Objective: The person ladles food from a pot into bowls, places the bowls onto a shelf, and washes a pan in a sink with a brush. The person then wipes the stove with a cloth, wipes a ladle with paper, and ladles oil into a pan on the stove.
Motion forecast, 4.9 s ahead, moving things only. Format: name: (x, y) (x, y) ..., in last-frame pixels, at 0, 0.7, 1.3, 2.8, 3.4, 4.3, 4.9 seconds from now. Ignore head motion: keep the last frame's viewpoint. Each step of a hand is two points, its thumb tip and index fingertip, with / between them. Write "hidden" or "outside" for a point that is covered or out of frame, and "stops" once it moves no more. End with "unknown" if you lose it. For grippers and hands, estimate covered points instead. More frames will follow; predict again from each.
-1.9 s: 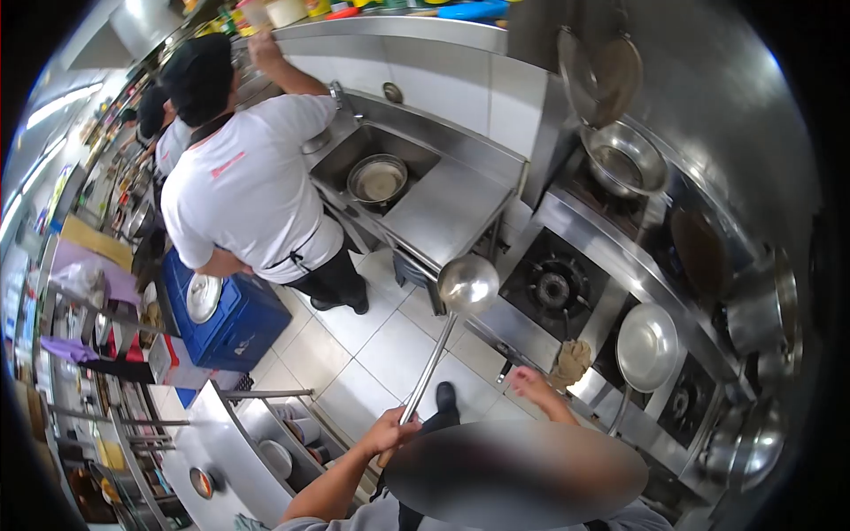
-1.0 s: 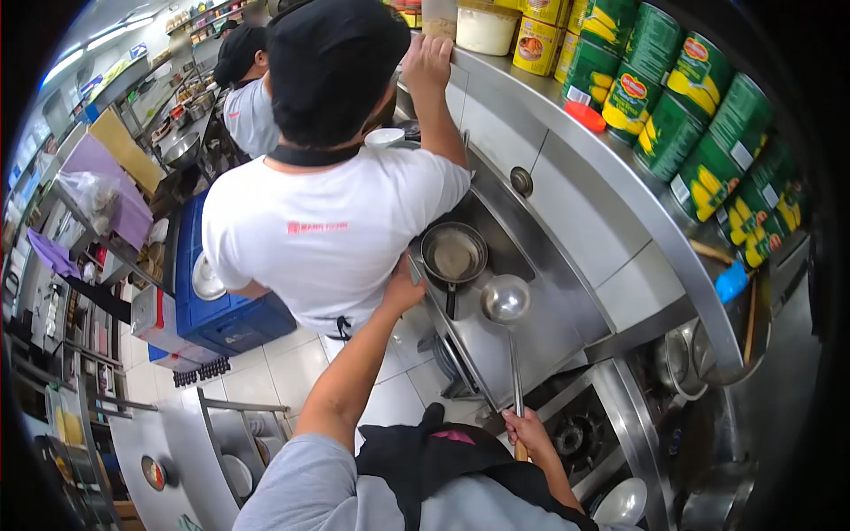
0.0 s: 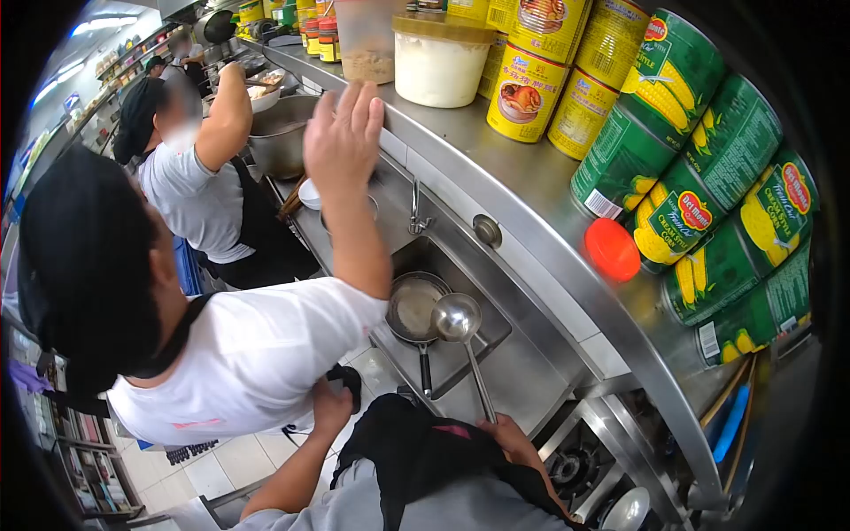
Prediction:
steel ladle with wooden handle: (466, 342) (431, 322) (387, 289) (462, 315) (452, 322) (412, 304) (427, 308)
bamboo wok brush: (291, 200) (291, 200) (291, 200) (383, 304) (390, 299) (399, 291) (396, 281)
left hand: (347, 388)/(326, 368) (431, 232)/(428, 212) (297, 206)/(297, 202) (361, 320)/(356, 312) (428, 297)/(427, 301) (384, 298)/(390, 288) (380, 288)/(382, 275)
right hand: (477, 422)/(484, 430) (442, 381)/(451, 391) (403, 322)/(401, 327) (458, 387)/(466, 391) (438, 391)/(443, 396) (421, 341)/(431, 349) (427, 362)/(433, 372)

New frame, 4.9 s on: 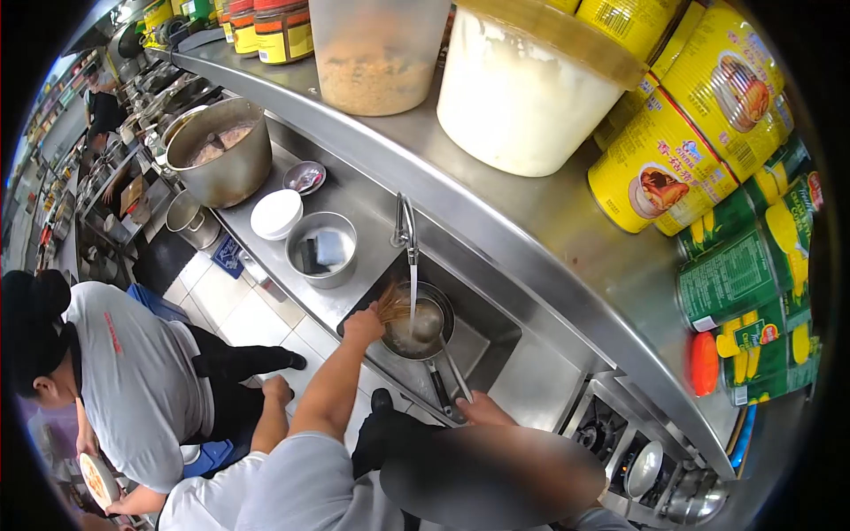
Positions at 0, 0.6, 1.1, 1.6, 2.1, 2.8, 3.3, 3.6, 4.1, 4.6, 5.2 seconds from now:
steel ladle with wooden handle: (441, 341) (441, 324) (448, 336) (442, 342) (431, 353) (437, 357) (479, 346) (473, 365) (500, 378) (559, 421) (596, 457)
bamboo wok brush: (390, 307) (396, 309) (424, 306) (426, 311) (424, 329) (409, 342) (400, 334) (428, 345) (411, 357) (416, 356) (423, 360)
left hand: (378, 323)/(375, 305) (394, 331)/(385, 309) (408, 329)/(405, 309) (418, 337)/(420, 316) (415, 355)/(413, 332) (396, 359)/(391, 339) (397, 353)/(390, 330) (412, 371)/(414, 349) (394, 380)/(389, 355) (392, 371)/(389, 351) (403, 372)/(402, 355)
right hand: (457, 400)/(464, 407) (474, 387)/(482, 385) (486, 398)/(491, 388) (499, 394)/(502, 379) (485, 390)/(487, 371) (492, 404)/(493, 394) (494, 400)/(492, 406) (486, 403)/(487, 414) (507, 452)/(512, 446) (528, 490)/(535, 481) (567, 482)/(580, 472)

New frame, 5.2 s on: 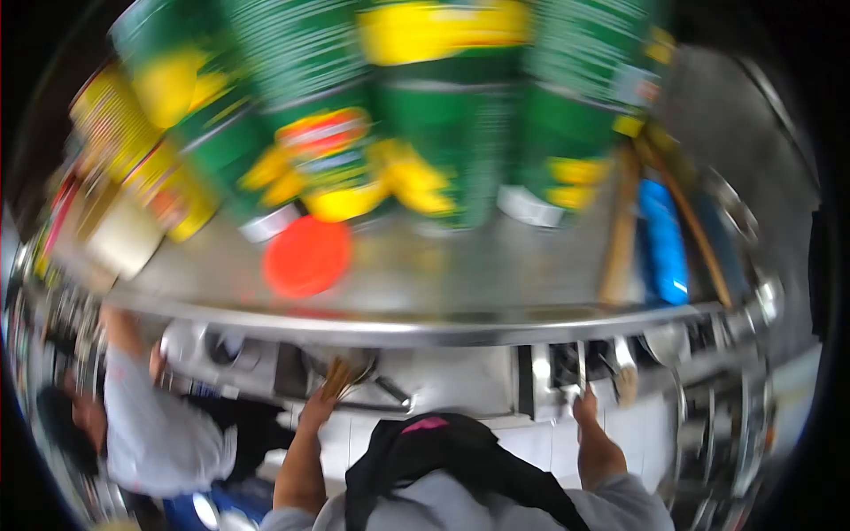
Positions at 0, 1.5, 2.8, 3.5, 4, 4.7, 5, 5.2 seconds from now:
steel ladle with wooden handle: (582, 358) hidden (566, 324) stops
frying pan with black handle: (344, 366) (334, 350) (324, 360) (331, 348) (321, 357) (306, 362) (322, 369) (332, 357)
bamboo wok brush: (336, 380) (347, 357) (345, 369) (346, 376) (338, 371) (264, 356) (259, 363) (259, 363)
left hand: (333, 397)/(328, 384) (343, 371)/(345, 368) (335, 387)/(338, 387) (326, 388)/(334, 382) (319, 392)/(326, 373) (252, 390)/(243, 370) (283, 379)/(277, 363) (322, 365)/(319, 350)
right hand: (575, 397)/(585, 379) (383, 397)/(394, 393) (373, 397)/(381, 388) (389, 390)/(389, 381) (369, 401)/(374, 395) (371, 401)/(370, 401) (385, 402)/(382, 403) (406, 393)/(403, 393)

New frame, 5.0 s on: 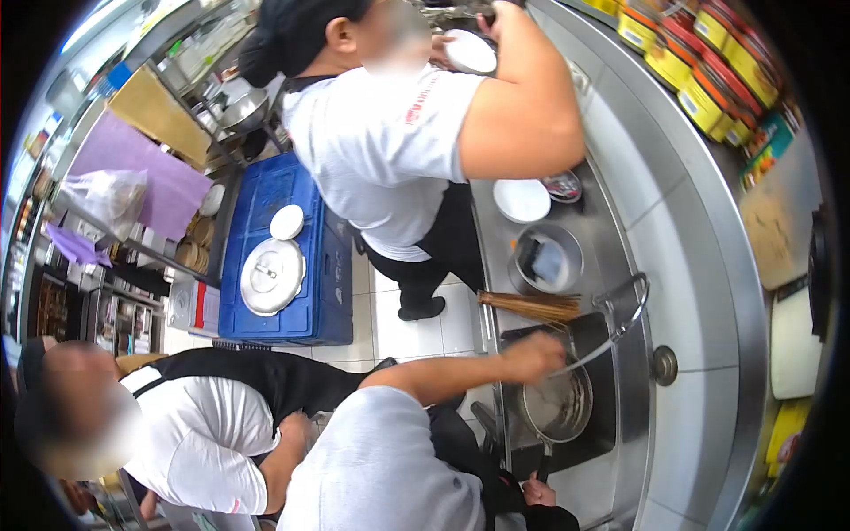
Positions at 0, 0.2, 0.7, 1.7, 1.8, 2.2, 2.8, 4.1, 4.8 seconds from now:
frying pan with black handle: (555, 400) (564, 395) (575, 412) (613, 419) (613, 420) (601, 409) (590, 440) hidden outside
left hand: (545, 373)/(563, 364) (554, 389)/(568, 381) (530, 410)/(541, 406) (621, 299)/(626, 305) (619, 302)/(624, 309) (579, 440)/(588, 436) (542, 386)/(545, 380) outside outside
right hand: (534, 479)/(533, 477) (538, 483)/(537, 480) (537, 500)/(542, 496) (551, 512)/(559, 514) (550, 513)/(559, 514) (542, 505)/(552, 507) (518, 521)/(525, 518) outside outside

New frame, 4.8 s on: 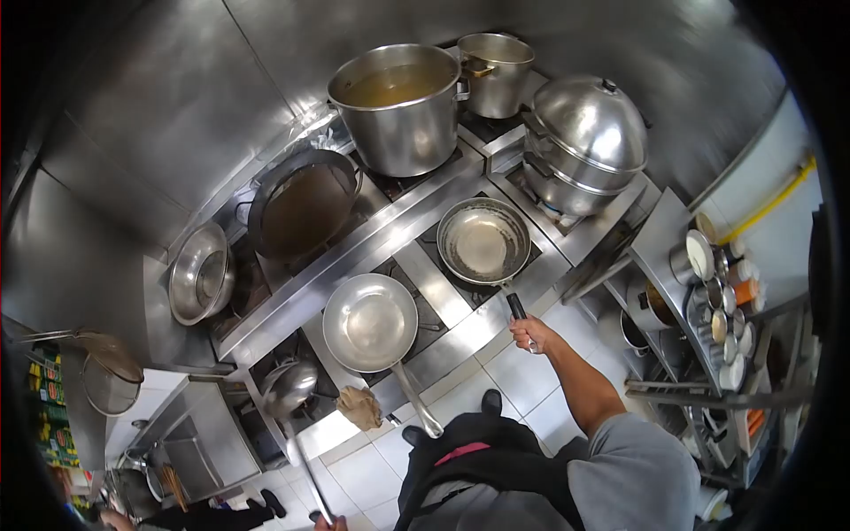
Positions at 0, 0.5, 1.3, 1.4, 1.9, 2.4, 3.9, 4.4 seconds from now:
steel ladle with wooden handle: (288, 419) (501, 248) (486, 242) stops
brown cloth: (360, 406) (360, 406) (360, 406) (349, 400) (273, 403) (256, 357) (278, 386) (367, 472)
left hand: (340, 516)/(328, 509) (514, 326)/(513, 336) (382, 396)/(380, 388) (361, 409)/(353, 398) (270, 415)/(260, 405) (257, 360)/(254, 352) (275, 387)/(261, 376) (354, 469)/(351, 465)
right hand: (509, 324)/(514, 322) (547, 386)/(546, 396) (546, 439)/(551, 437) (539, 443)/(544, 441) (506, 457)/(510, 454) (509, 466)/(512, 463) (543, 393)/(537, 399) (507, 307)/(489, 319)

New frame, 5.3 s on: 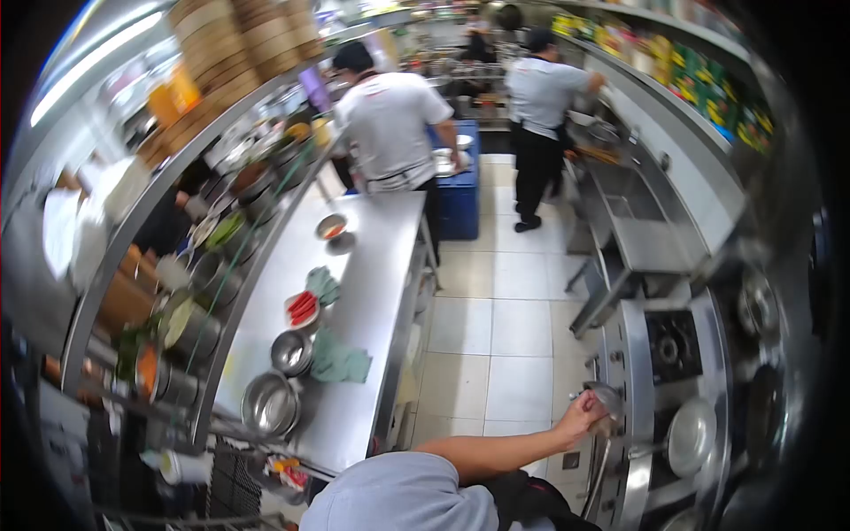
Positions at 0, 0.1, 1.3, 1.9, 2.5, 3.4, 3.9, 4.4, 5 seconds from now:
steel ladle with wooden handle: (620, 409) (606, 383) (531, 323) (667, 348) (600, 245) (435, 186) (419, 173) (409, 186) (396, 212)
brown cloth: hidden hidden (575, 348) (675, 361) (660, 361) hidden hidden hidden hidden
white paper towel: (64, 228) (64, 228) (64, 228) (64, 228) (64, 228) (51, 207) (49, 209) (42, 190) (119, 118)

